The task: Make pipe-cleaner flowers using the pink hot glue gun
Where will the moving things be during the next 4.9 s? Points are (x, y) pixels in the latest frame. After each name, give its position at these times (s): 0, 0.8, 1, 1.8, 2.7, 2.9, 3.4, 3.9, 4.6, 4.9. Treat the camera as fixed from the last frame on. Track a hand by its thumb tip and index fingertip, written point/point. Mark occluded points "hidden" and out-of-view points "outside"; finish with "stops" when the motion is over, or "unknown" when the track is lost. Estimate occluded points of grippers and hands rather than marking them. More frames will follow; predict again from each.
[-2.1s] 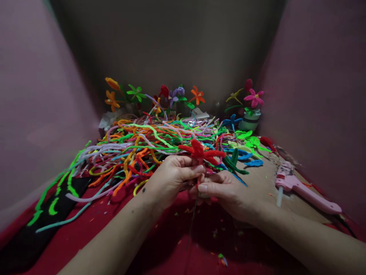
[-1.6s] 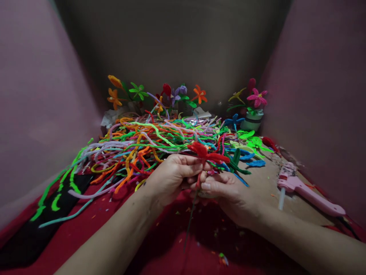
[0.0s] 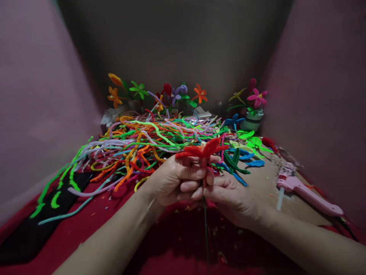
red pipe-cleaner flower: (204, 154) (206, 154) (203, 154) (204, 151) (198, 149) (203, 154) (205, 153) (234, 137) (234, 137) (226, 135)
left hand: (208, 170)/(213, 166) (207, 163)/(208, 176) (212, 167)/(204, 172) (212, 170)/(203, 172) (206, 167)/(210, 172) (206, 168)/(209, 181) (209, 170)/(207, 178) (217, 176)/(206, 172) (210, 169)/(205, 171) (209, 171)/(206, 171)
right hand: (203, 190)/(193, 197) (202, 191)/(192, 190) (199, 187)/(191, 187) (198, 186)/(191, 187) (203, 189)/(190, 203) (201, 200)/(190, 208) (195, 192)/(187, 192) (211, 163)/(200, 164) (210, 162)/(205, 165) (210, 163)/(205, 164)

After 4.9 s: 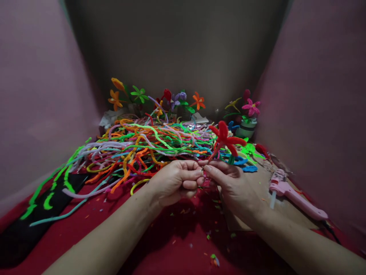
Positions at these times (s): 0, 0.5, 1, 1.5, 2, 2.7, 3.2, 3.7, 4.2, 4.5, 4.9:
red pipe-cleaner flower: (221, 141) (223, 142) (235, 141) (218, 137) (226, 137) (310, 135) (329, 126) (342, 125) (365, 122) outside (272, 122)
dark green pipe-cleaner leaf: (231, 160) (231, 160) (231, 160) (231, 160) (231, 160) (231, 160) (235, 164) (239, 168) (241, 150) (231, 135) (211, 136)
small roll of clear tape: hidden (213, 177) (209, 173) (206, 170) (211, 170) (268, 176) (290, 168) (294, 164) (308, 163) (313, 161) (252, 170)
left hand: (205, 174)/(202, 175) (206, 173)/(211, 172) (217, 179)/(215, 186) (208, 172)/(207, 177) (217, 178)/(216, 181) (236, 165)/(233, 171) (243, 167)/(239, 172) (245, 167)/(242, 172) (243, 155)/(237, 149) (228, 154)/(222, 150) (217, 160)/(210, 160)
right hand: (206, 167)/(201, 167) (210, 166)/(202, 165) (219, 179)/(215, 176) (240, 170)/(231, 168) (222, 179)/(212, 174) (268, 162)/(264, 160) (289, 154)/(285, 153) (299, 150)/(296, 150) (319, 146)/(314, 149) (326, 143)/(322, 147) (250, 156)/(245, 157)

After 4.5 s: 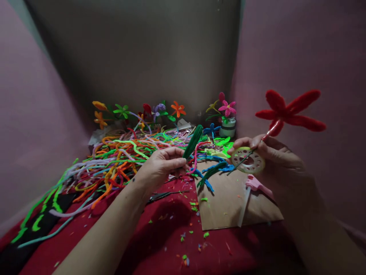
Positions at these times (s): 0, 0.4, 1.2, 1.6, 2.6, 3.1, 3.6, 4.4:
red pipe-cleaner flower: (283, 117) (213, 130) (197, 145) (190, 143) (189, 149) (190, 150) (189, 150) (186, 147)
dark green pipe-cleaner leaf: (193, 142) (172, 147) (175, 156) (176, 154) (176, 158) (177, 157) (176, 159) (174, 160)
small roll of clear tape: (248, 160) (202, 174) hidden hidden (187, 181) hidden hidden hidden
left hand: (188, 161)/(185, 158) (178, 168)/(174, 169) (181, 179)/(180, 178) (180, 175)/(180, 176) (179, 177)/(178, 179) (182, 178)/(179, 181) (182, 180)/(177, 181) (179, 177)/(175, 178)
right hand: (256, 144)/(253, 147) (199, 162)/(197, 163) (181, 172)/(180, 175) (181, 171)/(177, 174) (181, 170)/(184, 168) (178, 170)/(184, 173) (179, 172)/(183, 172) (179, 173)/(181, 177)

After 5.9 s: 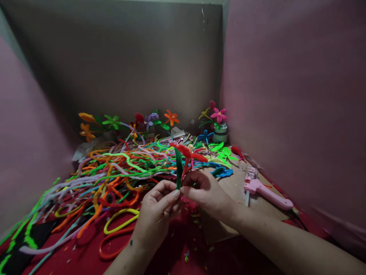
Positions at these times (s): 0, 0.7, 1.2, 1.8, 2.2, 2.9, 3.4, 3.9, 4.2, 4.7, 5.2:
red pipe-cleaner flower: (188, 156) (191, 158) (191, 160) (192, 160) (192, 160) (195, 159) (197, 161) (200, 168) (199, 170) (199, 170) (202, 169)
left hand: (180, 190)/(175, 189) (182, 192)/(177, 191) (182, 193)/(177, 191) (182, 193)/(177, 193) (183, 193)/(178, 192) (185, 194)/(180, 193) (184, 195)/(180, 194) (186, 195)/(181, 195) (186, 196)/(180, 197) (186, 195)/(180, 196) (185, 197)/(183, 198)
right hand: (183, 190)/(184, 192) (187, 192)/(187, 195) (188, 193)/(185, 195) (187, 193)/(184, 196) (188, 192)/(186, 195) (187, 191)/(186, 193) (188, 192)/(186, 195) (188, 193)/(188, 198) (187, 193)/(185, 201) (186, 193)/(185, 201) (186, 194)/(181, 192)

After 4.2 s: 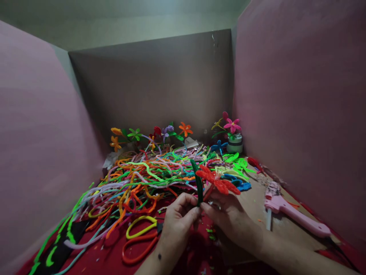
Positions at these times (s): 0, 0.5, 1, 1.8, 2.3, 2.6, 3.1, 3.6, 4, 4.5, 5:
red pipe-cleaner flower: (215, 182) (215, 182) (218, 181) (211, 174) (214, 175) (211, 173) (215, 177) (216, 178) (213, 176) (209, 172) (211, 171)
right hand: (203, 204)/(202, 212) (202, 204)/(202, 213) (202, 205)/(198, 203) (203, 206)/(202, 207) (205, 204)/(205, 207) (204, 204)/(205, 206) stops

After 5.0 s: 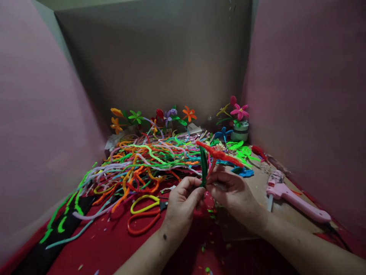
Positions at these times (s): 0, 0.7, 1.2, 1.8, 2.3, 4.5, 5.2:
red pipe-cleaner flower: (216, 155) (215, 154) (211, 155) (212, 152) (216, 157) (226, 186) (214, 158)
dark green pipe-cleaner leaf: (204, 164) (204, 164) (204, 167) (203, 168) (205, 177) (201, 212) (193, 167)
left hand: (205, 187)/(202, 187) (204, 188)/(204, 188) (201, 186)/(201, 192) (203, 187)/(200, 191) (204, 189)/(207, 195) (201, 213)/(201, 223) (198, 198)/(202, 206)
right hand: (209, 187)/(206, 188) (209, 186)/(206, 189) (205, 186)/(201, 187) (206, 185)/(205, 184) (205, 192)/(199, 184) (206, 206)/(212, 210) (202, 199)/(201, 195)

